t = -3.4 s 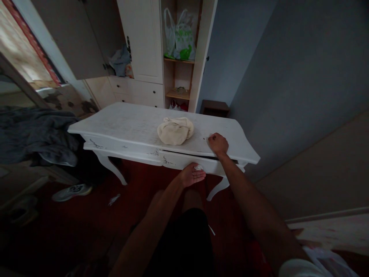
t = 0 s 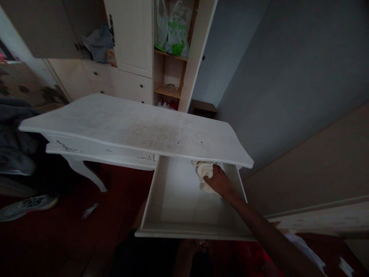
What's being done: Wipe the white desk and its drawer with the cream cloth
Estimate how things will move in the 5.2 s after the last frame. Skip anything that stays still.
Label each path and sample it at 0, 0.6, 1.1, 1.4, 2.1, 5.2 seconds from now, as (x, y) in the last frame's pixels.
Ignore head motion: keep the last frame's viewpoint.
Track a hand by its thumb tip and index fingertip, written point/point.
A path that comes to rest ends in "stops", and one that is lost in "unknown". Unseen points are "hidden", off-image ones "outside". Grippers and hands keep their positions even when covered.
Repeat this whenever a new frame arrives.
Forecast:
cream cloth: (206, 175) (175, 171) (173, 172) (172, 172) (163, 213) (166, 222)
left hand: (197, 239)/(205, 241) (198, 238)/(205, 238) (198, 239)/(204, 239) (198, 240)/(205, 239) (199, 239)/(205, 239) (196, 235)/(196, 229)
right hand: (207, 177)/(213, 167) (168, 169)/(177, 160) unknown

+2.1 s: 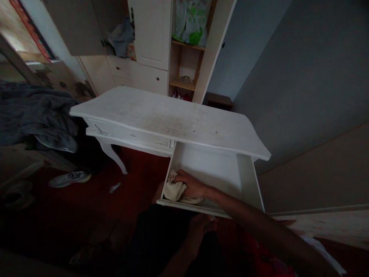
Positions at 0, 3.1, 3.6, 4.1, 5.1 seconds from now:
cream cloth: (178, 191) (179, 198) (209, 207) (232, 185) (242, 206)
white desk drawer: (210, 181) (208, 184) (205, 186) (204, 185) (202, 183)
left hand: (209, 215)/(214, 217) (206, 213)/(206, 209) (206, 212)/(206, 212) unknown
right hand: (178, 195)/(172, 189) (182, 196)/(173, 191) (215, 210)/(204, 208) (238, 184)/(231, 181) (266, 216)/(249, 200)

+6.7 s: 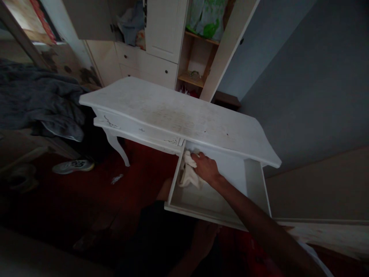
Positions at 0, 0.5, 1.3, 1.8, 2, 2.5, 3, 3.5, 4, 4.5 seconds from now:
cream cloth: (189, 171) (192, 174) (191, 159) (186, 189) (193, 194) (234, 203) (265, 162) (230, 132) (237, 132) (237, 132)
left hand: (217, 220)/(220, 227) (217, 221)/(221, 228) (219, 223)/(220, 222) (220, 222)/(221, 223) (221, 222)/(220, 225) (222, 222)/(220, 225) (219, 222)/(218, 226) (216, 224)/(214, 225) (212, 230)/(212, 225) (218, 223)/(218, 224)
right hand: (194, 164)/(191, 155) (193, 178)/(194, 163) (187, 155)/(192, 148) (186, 197)/(182, 186) (198, 202)/(190, 191) (239, 208)/(230, 193) (267, 161)/(271, 146) (228, 132)/(233, 119) unknown

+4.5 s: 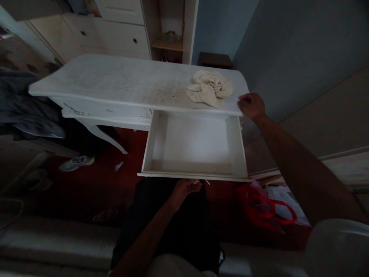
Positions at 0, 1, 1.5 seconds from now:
white desk drawer: (194, 145) (196, 133) (195, 123)
left hand: (194, 180)/(197, 181) (193, 141)/(198, 147) (194, 124)/(197, 126)

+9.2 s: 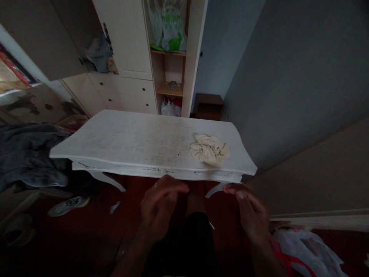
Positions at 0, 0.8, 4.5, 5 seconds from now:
cream cloth: (209, 149) (206, 154) (188, 179) (198, 186)
left hand: (175, 190)/(185, 185) (205, 157)/(198, 142) (193, 181)/(182, 175) unknown
right hand: (237, 195)/(227, 193) (243, 154)/(240, 155) (241, 157)/(238, 157) (241, 157)/(238, 157)

